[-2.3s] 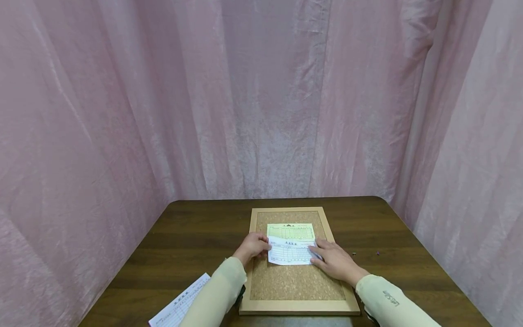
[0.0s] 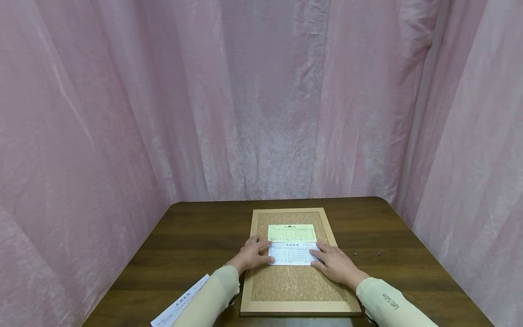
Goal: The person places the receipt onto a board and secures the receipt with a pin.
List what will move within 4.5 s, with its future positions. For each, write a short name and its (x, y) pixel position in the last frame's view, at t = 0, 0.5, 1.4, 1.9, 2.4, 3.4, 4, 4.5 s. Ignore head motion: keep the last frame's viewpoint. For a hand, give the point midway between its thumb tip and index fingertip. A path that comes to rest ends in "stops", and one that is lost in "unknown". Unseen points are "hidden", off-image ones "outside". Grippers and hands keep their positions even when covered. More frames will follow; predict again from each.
right hand: (308, 256) (308, 256) (310, 256) (314, 257) (320, 251) (343, 237) (361, 234) (374, 237)

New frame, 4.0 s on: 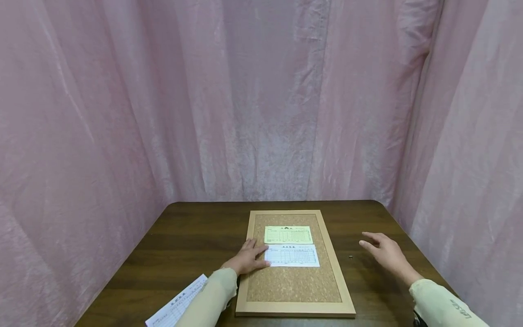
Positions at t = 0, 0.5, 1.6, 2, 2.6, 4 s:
right hand: (357, 236) (369, 240) (372, 252) stops

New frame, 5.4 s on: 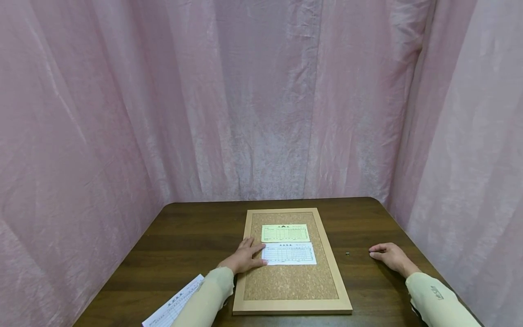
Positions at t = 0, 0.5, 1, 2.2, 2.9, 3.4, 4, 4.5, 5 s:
small purple push pin: (370, 252) (370, 251) (370, 248) (370, 247) (364, 240) (358, 237) (347, 235) (334, 234) (326, 234)
right hand: (367, 252) (367, 250) (367, 247) (367, 247) (361, 241) (355, 237) (344, 235) (331, 233) (325, 234)

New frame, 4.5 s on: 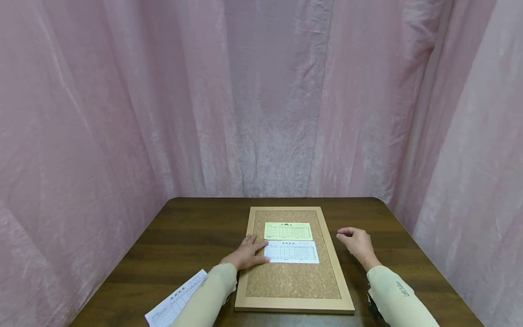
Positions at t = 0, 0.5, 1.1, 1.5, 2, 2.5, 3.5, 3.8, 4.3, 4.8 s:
small purple push pin: (337, 233) (330, 233) (323, 233) (316, 232) (309, 233) (302, 232) (293, 233) (291, 232) (289, 234) (287, 237)
right hand: (334, 233) (328, 233) (320, 232) (314, 232) (307, 233) (299, 234) (291, 233) (288, 233) (286, 234) (285, 237)

